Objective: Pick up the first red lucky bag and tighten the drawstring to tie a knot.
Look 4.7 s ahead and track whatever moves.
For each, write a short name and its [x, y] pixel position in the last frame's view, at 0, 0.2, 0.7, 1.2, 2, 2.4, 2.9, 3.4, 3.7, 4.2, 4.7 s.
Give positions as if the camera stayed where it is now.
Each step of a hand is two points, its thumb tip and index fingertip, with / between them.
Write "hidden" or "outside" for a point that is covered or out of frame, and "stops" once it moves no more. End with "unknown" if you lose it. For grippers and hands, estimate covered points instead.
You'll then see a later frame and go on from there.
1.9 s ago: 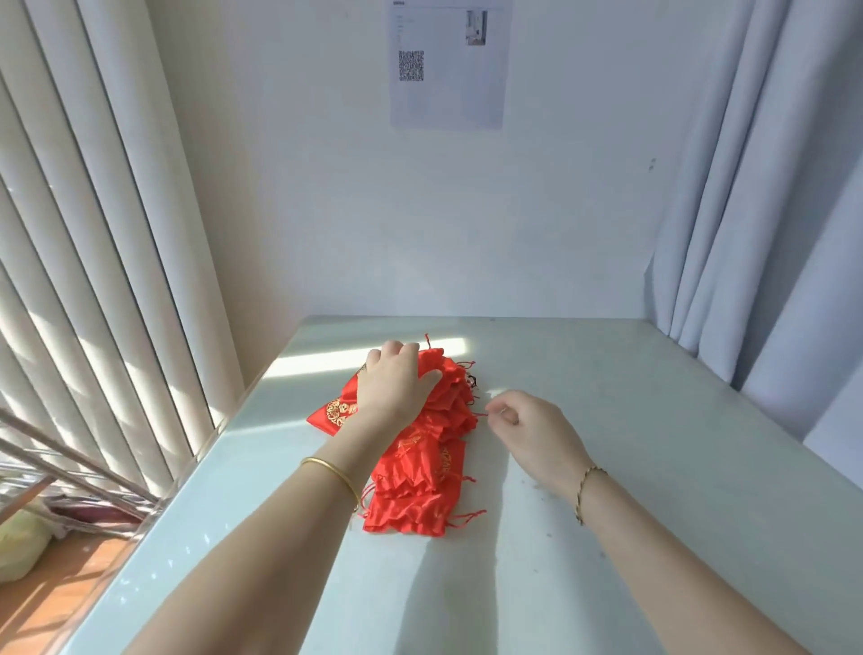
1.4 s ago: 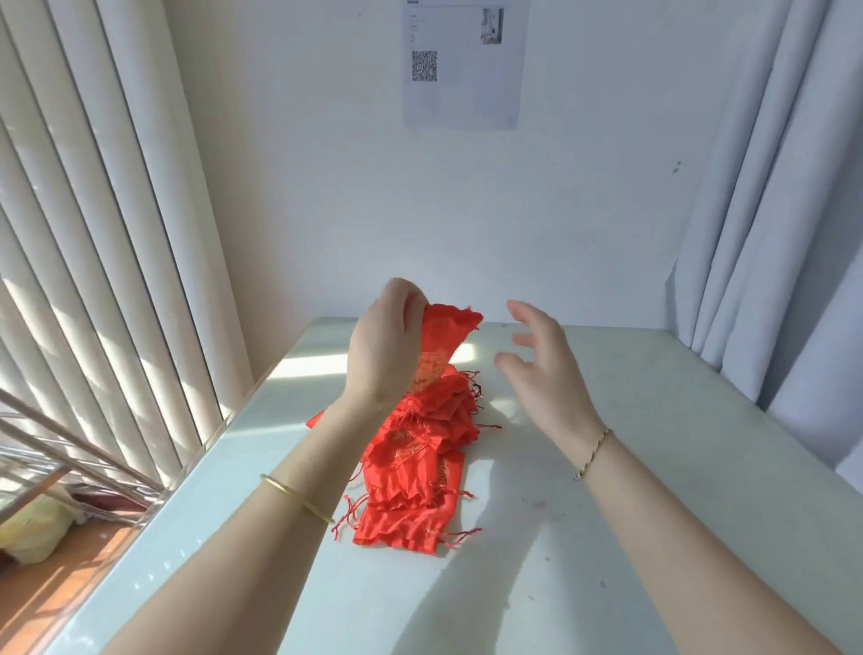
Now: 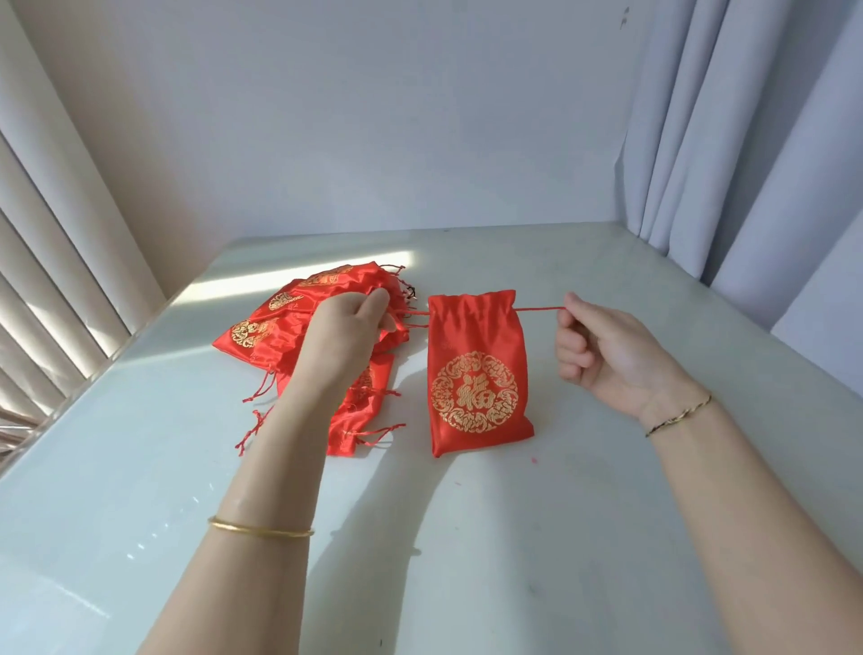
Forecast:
red drawstring lucky bag with gold emblem: [477, 375] [474, 364] [463, 363] [479, 396] [476, 394] [480, 406] [462, 389] [465, 374] [467, 349] [460, 401] [463, 394]
left hand: [379, 289]/[391, 327] [365, 306]/[361, 312] [369, 233]/[382, 255] [509, 294]/[516, 308] [477, 291]/[488, 279] [457, 302]/[497, 279] [457, 274]/[483, 255] [406, 256]/[419, 315] [366, 236]/[375, 317] [488, 303]/[488, 298] [467, 280]/[480, 295]
right hand: [563, 292]/[570, 320] [582, 302]/[597, 316] [567, 250]/[576, 273] [501, 198]/[490, 243] [494, 308]/[509, 323] [489, 277]/[469, 291] [488, 276]/[478, 288] [543, 241]/[544, 283] [551, 265]/[552, 300] [507, 210]/[499, 256] [493, 283]/[466, 271]

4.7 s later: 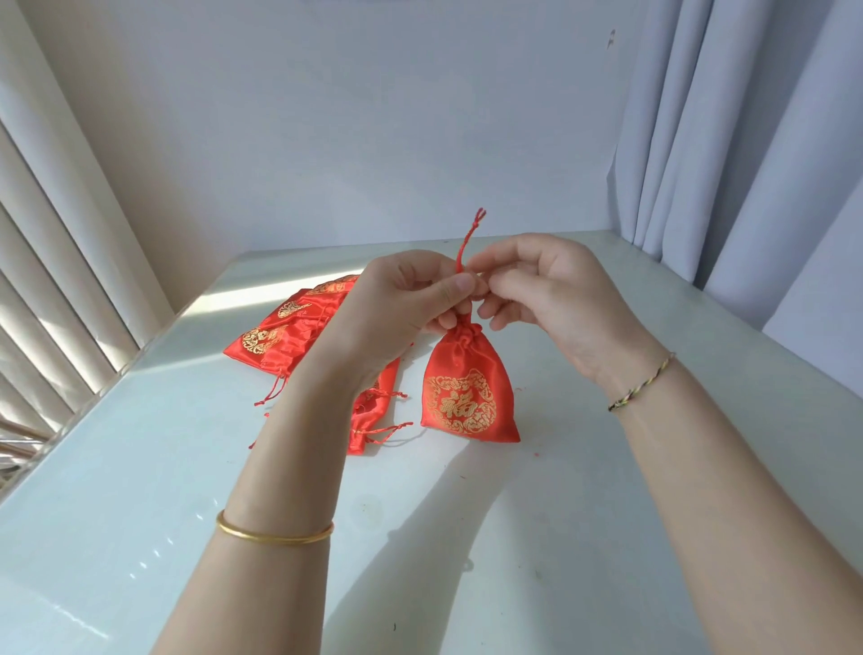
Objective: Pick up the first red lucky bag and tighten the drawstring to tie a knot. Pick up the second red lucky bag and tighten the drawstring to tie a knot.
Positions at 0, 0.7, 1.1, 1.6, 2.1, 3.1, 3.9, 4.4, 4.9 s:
red drawstring lucky bag with gold emblem: [468, 389] [439, 370] [446, 384] [442, 377] [446, 378] [466, 360] [567, 298] [545, 310] [545, 310]
red drawstring lucky bag with gold emblem: hidden hidden hidden hidden hidden hidden hidden [353, 298] [400, 282]
left hand: [470, 281]/[482, 294] [449, 312]/[444, 290] [450, 310]/[466, 276] [458, 293]/[478, 267] [447, 287]/[450, 267] [434, 281]/[432, 262] [445, 315]/[449, 305] [346, 307]/[332, 281] [361, 203]/[379, 202]
right hand: [494, 284]/[468, 272] [470, 304]/[477, 318] [469, 304]/[466, 307] [475, 287]/[475, 304] [501, 294]/[497, 298] [483, 345]/[495, 344] [556, 296]/[573, 282] [448, 296]/[437, 270] [449, 228]/[469, 186]

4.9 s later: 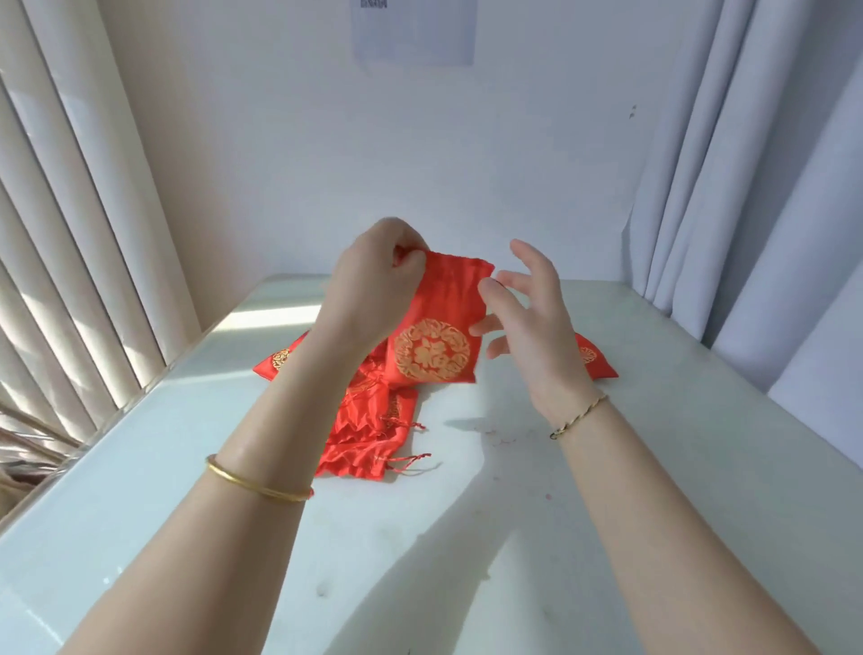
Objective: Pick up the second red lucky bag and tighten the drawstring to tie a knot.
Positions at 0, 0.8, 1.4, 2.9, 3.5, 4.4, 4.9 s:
red drawstring lucky bag with gold emblem: [436, 324] [495, 420] [491, 423] [483, 450] [472, 437] [461, 443] [477, 413]
left hand: [408, 251]/[424, 252] [415, 367]/[440, 368] [397, 346]/[400, 370] [517, 345]/[510, 357] [487, 307]/[506, 314] [488, 326]/[521, 298] [445, 317]/[463, 330]
right hand: [485, 280]/[504, 244] [541, 367]/[532, 359] [559, 372]/[557, 371] [519, 271]/[508, 312] [506, 318]/[503, 327] [486, 337]/[473, 355] [545, 312]/[541, 342]

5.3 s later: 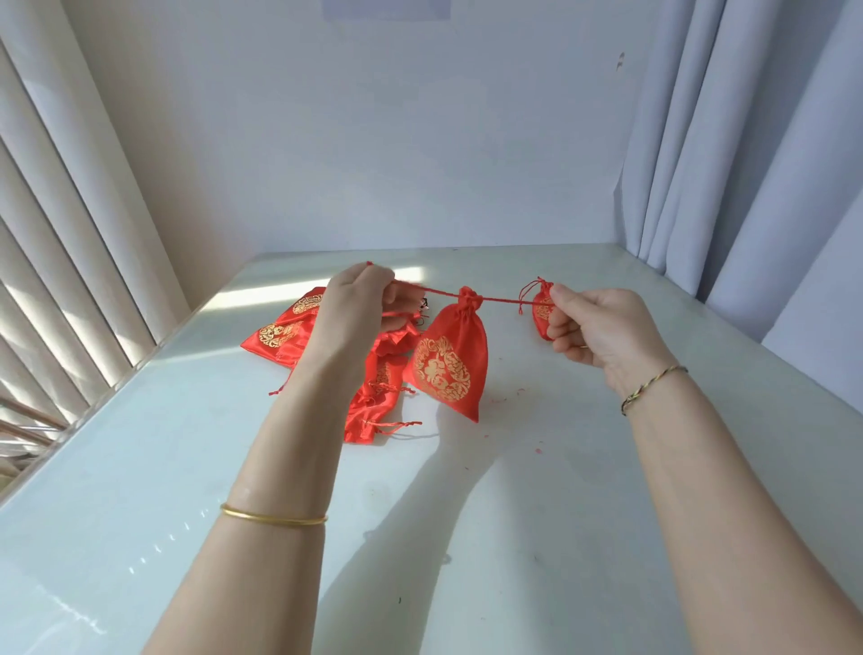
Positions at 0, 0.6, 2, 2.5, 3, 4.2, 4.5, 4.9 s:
red drawstring lucky bag with gold emblem: [450, 359] [458, 382] [484, 398] [447, 378] [462, 378] [584, 315] [579, 318] [555, 326]
left hand: [385, 276]/[389, 292] [487, 295]/[482, 306] [456, 300]/[461, 276] [458, 286]/[478, 259] [451, 308]/[452, 279] [513, 328]/[508, 314] [485, 319]/[486, 308] [373, 316]/[345, 299]
right hand: [552, 284]/[556, 318] [503, 213]/[475, 254] [464, 316]/[468, 299] [480, 291]/[472, 297] [511, 308]/[510, 316] [594, 311]/[604, 325] [614, 299]/[616, 293] [451, 305]/[446, 292]

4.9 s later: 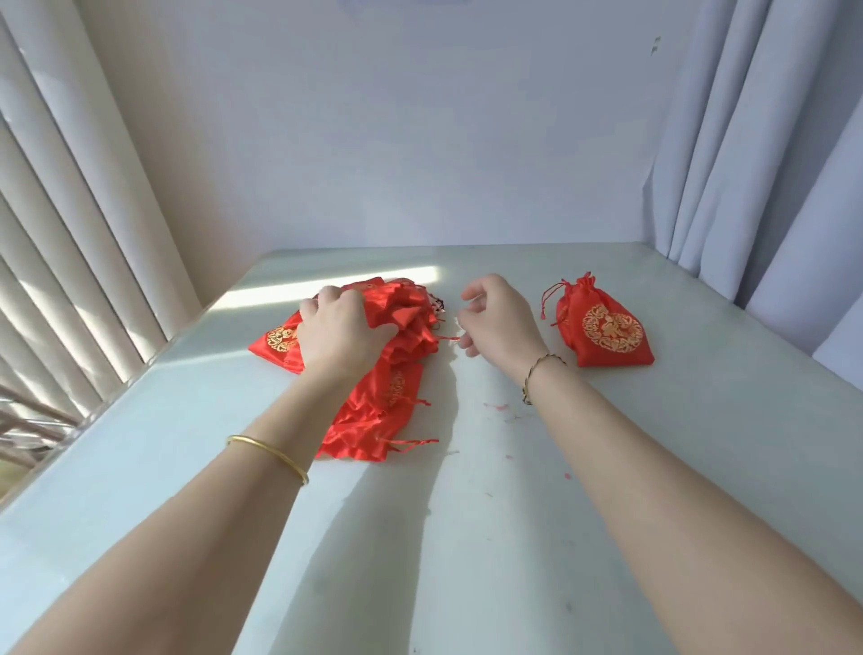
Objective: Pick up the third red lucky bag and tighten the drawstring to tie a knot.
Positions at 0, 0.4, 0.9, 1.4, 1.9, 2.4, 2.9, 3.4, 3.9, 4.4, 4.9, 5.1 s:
red drawstring lucky bag with gold emblem: [378, 305] [366, 258] [471, 406] [475, 410] [454, 381] [450, 375] [437, 377] [440, 397] [450, 436] [451, 405] [459, 432] [458, 429]
left hand: [385, 320]/[356, 302] [334, 223]/[342, 233] [420, 323]/[431, 343] [382, 326]/[404, 328] [359, 298]/[367, 324] [294, 307]/[313, 335] [325, 231]/[345, 272] [474, 286]/[471, 293] [445, 251]/[464, 259] [465, 309]/[482, 285] [448, 298]/[489, 264] [453, 286]/[479, 258]
right hand: [469, 310]/[464, 296] [450, 310]/[455, 281] [526, 314]/[509, 320] [552, 327]/[522, 329] [556, 295]/[554, 316] [581, 294]/[579, 315] [556, 245]/[546, 272] [479, 218]/[467, 257] [470, 259]/[468, 270] [492, 268]/[465, 281] [469, 304]/[452, 329] [468, 304]/[458, 329]

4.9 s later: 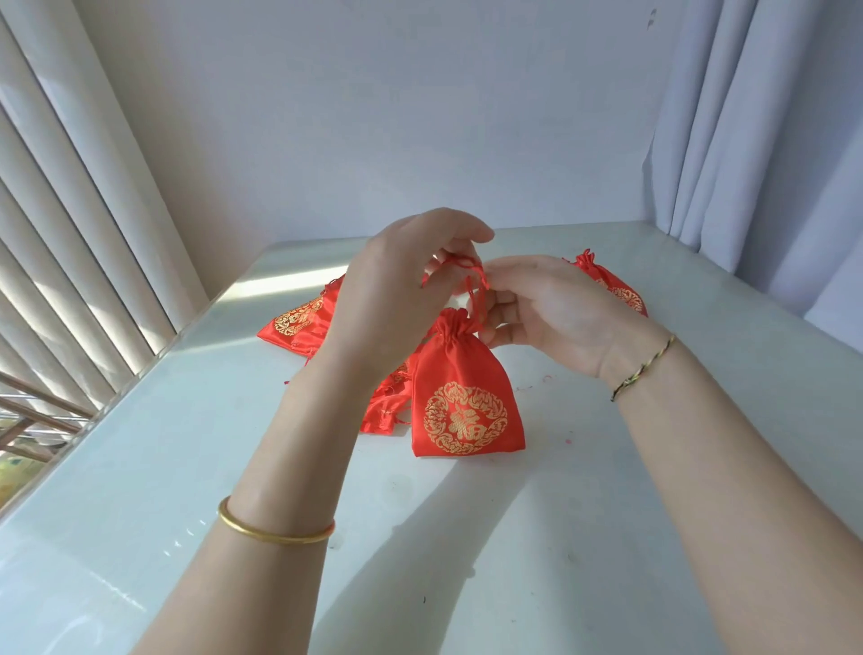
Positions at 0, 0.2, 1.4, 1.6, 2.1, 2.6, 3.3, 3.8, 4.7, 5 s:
red drawstring lucky bag with gold emblem: [464, 397] [463, 395] [464, 351] [465, 352] [470, 378] [507, 405] [462, 377] [433, 364] [487, 372] [504, 367]
left hand: [449, 269]/[488, 234] [453, 258]/[478, 228] [345, 279]/[370, 308] [339, 278]/[369, 300] [471, 246]/[483, 254] [475, 262]/[485, 282] [444, 252]/[455, 260] [442, 266]/[434, 220] [455, 254]/[462, 259] [466, 269]/[467, 266]
right hand: [470, 277]/[454, 299] [469, 276]/[460, 300] [554, 254]/[565, 285] [558, 266]/[571, 293] [519, 168]/[506, 214] [505, 263]/[469, 259] [439, 291]/[454, 274] [449, 281]/[448, 286] [473, 264]/[518, 280] [467, 267]/[481, 284]

